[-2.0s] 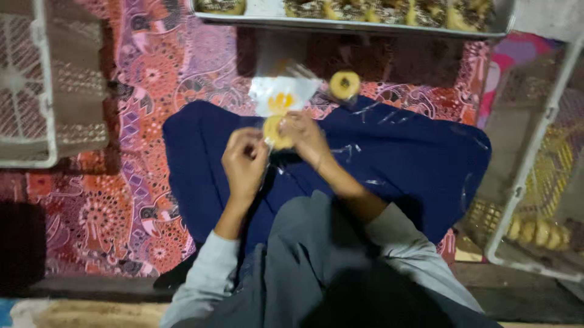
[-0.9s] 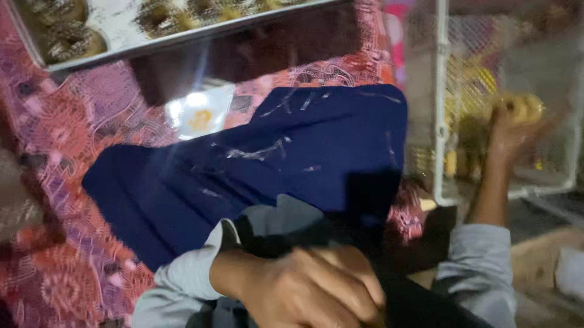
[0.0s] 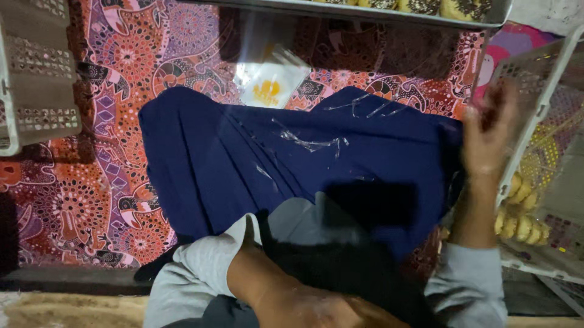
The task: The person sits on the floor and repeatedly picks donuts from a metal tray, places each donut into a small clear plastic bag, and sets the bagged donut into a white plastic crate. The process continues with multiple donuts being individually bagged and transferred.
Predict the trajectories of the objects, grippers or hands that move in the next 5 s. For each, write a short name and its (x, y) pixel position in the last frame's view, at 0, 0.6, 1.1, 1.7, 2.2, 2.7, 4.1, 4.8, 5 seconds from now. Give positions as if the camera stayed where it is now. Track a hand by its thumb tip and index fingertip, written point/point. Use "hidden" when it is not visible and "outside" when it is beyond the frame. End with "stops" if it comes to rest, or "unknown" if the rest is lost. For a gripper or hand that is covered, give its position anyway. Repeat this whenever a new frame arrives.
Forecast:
chocolate sprinkle donut: outside outside outside outside outside outside (176, 105) (189, 167) (185, 152)
clear plastic bag with yellow logo: hidden (239, 72) (263, 73) (227, 85) (181, 53) (109, 43) (144, 109) (179, 167) (174, 148)
left hand: outside (221, 79)/(226, 87) (251, 63)/(251, 58) (179, 102)/(140, 72) (188, 100)/(170, 83) (66, 36)/(86, 27) (169, 131)/(144, 118) (152, 146)/(160, 139) (142, 152)/(146, 143)
right hand: (459, 114)/(501, 87) (271, 74)/(284, 64) (290, 66)/(301, 54) (223, 73)/(220, 66) (204, 93)/(184, 58) outside (180, 118)/(163, 87) (152, 152)/(123, 135) (178, 112)/(163, 90)

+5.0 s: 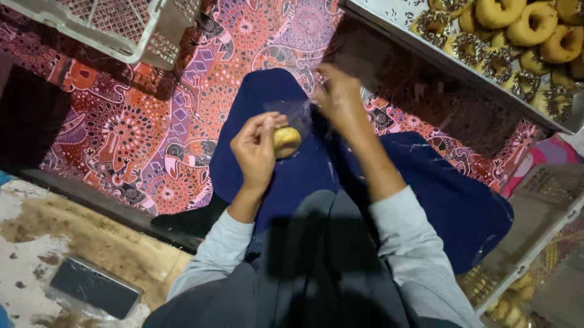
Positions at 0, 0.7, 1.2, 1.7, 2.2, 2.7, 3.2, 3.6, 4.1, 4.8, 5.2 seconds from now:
chocolate sprinkle donut: (286, 141) (284, 147) (283, 130) (352, 124) (376, 125) (397, 125) stops
clear plastic bag with yellow logo: (286, 134) (284, 141) (283, 128) (351, 126) (375, 125) (397, 125) stops
chocolate sprinkle donut: outside outside outside outside outside outside outside outside (355, 64) (340, 96) (298, 148)
clear plastic bag with yellow logo: (347, 98) (347, 98) (347, 98) (347, 98) (356, 106) (371, 85) (326, 48) (282, 34) (315, 39) (324, 87) (298, 142)
left hand: (268, 125)/(273, 120) (256, 128)/(269, 128) (261, 121)/(264, 123) (335, 125)/(332, 125) (351, 94)/(355, 88) (359, 68)/(358, 44) (320, 44)/(312, 34) (257, 25)/(276, 13) (278, 25)/(300, 3) (341, 131)/(345, 106) (280, 128)/(285, 127)
right hand: (308, 106)/(305, 84) (300, 131)/(294, 123) (304, 123)/(307, 122) (359, 118)/(367, 108) (398, 95)/(406, 105) (392, 88)/(399, 69) (354, 68)/(354, 58) outside (350, 86)/(366, 48) (346, 116)/(348, 82) (305, 136)/(310, 130)

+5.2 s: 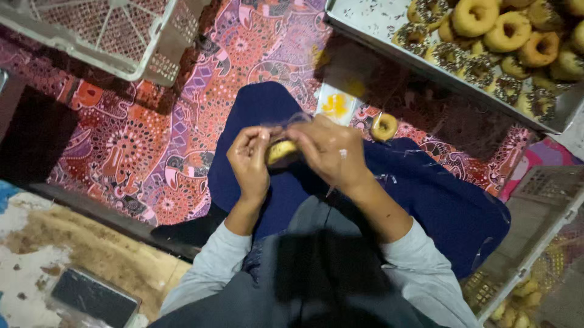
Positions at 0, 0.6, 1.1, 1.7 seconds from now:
chocolate sprinkle donut: (282, 151) (271, 152) (272, 148) (310, 129)
clear plastic bag with yellow logo: (282, 146) (271, 141) (270, 135) (311, 130)
left hand: (264, 133)/(270, 131) (255, 134)/(258, 122) (243, 123)/(257, 123) (297, 134)/(293, 134)
right hand: (286, 140)/(292, 134) (301, 129)/(299, 110) (289, 126)/(285, 122) (324, 127)/(332, 115)

